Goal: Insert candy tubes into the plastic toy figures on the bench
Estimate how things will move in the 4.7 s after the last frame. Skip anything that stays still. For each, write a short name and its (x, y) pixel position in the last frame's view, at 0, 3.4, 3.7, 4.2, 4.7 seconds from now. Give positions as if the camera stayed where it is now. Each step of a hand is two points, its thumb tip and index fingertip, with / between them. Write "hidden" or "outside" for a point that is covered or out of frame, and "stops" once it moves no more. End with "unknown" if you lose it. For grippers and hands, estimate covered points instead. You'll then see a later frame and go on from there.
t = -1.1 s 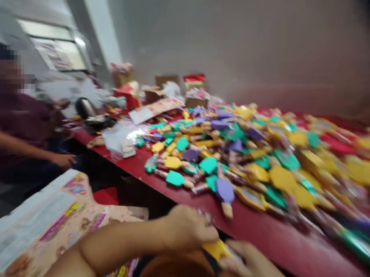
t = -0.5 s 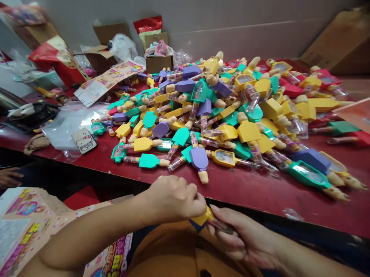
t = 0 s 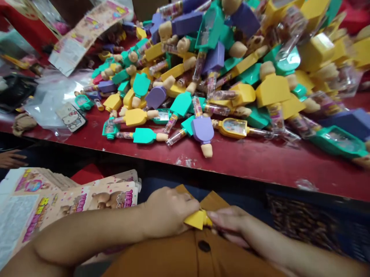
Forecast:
green toy figure with candy tube: hidden (355, 136) (355, 136) (350, 123) (335, 123)
purple toy figure with candy tube: hidden (369, 118) outside outside outside
left hand: (193, 225)/(191, 215) (312, 141)/(332, 132) (313, 132)/(328, 111) (311, 127)/(308, 112) (315, 124)/(322, 102)
right hand: (206, 215)/(214, 238) outside/(369, 73) outside (366, 80)/(363, 79) (346, 75)/(333, 85)

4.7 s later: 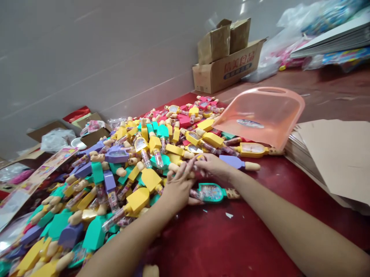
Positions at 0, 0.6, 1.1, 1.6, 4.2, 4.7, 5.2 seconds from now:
yellow plastic toy figure: hidden hidden hidden hidden (7, 265) outside outside
green toy figure with candy tube: (211, 192) (207, 182) (221, 208) stops
left hand: (202, 199)/(195, 178) (179, 172)/(172, 153) (156, 148)/(157, 137) (148, 139)/(148, 131) outside outside outside
right hand: (189, 162)/(191, 167) (181, 166)/(180, 163) (176, 177)/(174, 172) (162, 155)/(161, 148) unknown

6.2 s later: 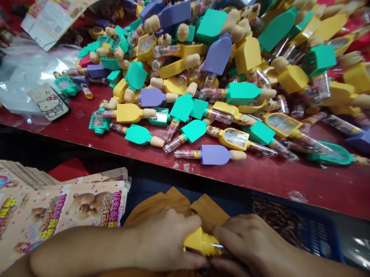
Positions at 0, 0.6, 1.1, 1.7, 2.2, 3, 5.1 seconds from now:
yellow plastic toy figure: (197, 241) (185, 220) (191, 222) (193, 236) (195, 226) (200, 220) hidden
clear candy tube with yellow collar: (219, 247) (225, 212) (215, 232) (208, 235) (206, 228) (218, 225) hidden
left hand: (204, 268)/(192, 241) (196, 242)/(195, 220) (203, 244)/(191, 225) (203, 254)/(191, 233) (198, 241)/(191, 221) (202, 235)/(194, 215) (93, 35)/(94, 37)
right hand: (210, 249)/(214, 252) (224, 216)/(216, 211) (216, 230)/(209, 217) (199, 236)/(209, 250) (203, 225)/(212, 228) (217, 227)/(226, 232) unknown

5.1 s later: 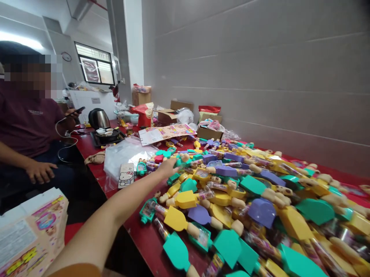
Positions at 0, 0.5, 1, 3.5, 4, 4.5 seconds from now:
green plastic toy figure: (182, 160) (196, 217) outside hidden hidden hidden
left hand: (183, 163)/(182, 161) outside outside (176, 185)/(173, 183) unknown

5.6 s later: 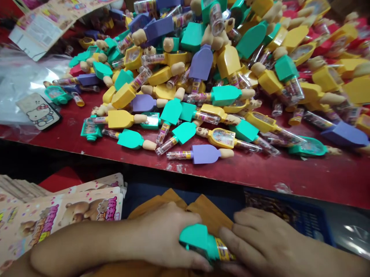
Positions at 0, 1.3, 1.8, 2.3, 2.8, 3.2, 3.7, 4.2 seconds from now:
green plastic toy figure: (198, 241) (191, 31) stops
clear candy tube with yellow collar: (225, 251) (188, 65) stops
green plastic toy figure: hidden hidden hidden (173, 173) (201, 225) (193, 244) (184, 239) (185, 239)
clear candy tube with yellow collar: hidden hidden hidden hidden (232, 231) (218, 249) (211, 245) (212, 243)
left hand: (209, 274)/(193, 246) (80, 71)/(81, 75) unknown
right hand: (230, 262)/(225, 248) (220, 41)/(222, 18) (293, 103)/(294, 110) unknown

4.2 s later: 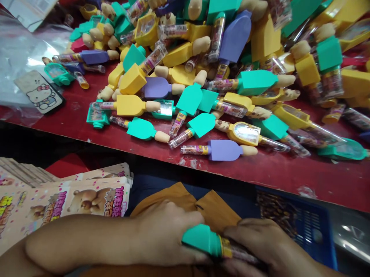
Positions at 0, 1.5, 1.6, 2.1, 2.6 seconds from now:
green plastic toy figure: (201, 240) (191, 224) (193, 219) (195, 245) (198, 227)
clear candy tube with yellow collar: (237, 252) (217, 222) (225, 224) (216, 250) (227, 232)
left hand: (206, 263)/(194, 239) (200, 256)/(197, 219) (198, 249)/(192, 227) (196, 262)/(187, 243) (205, 247)/(188, 228)
right hand: (220, 256)/(228, 265) (234, 219)/(216, 213) (221, 223)/(214, 223) (214, 261)/(213, 260) (221, 243)/(217, 246)

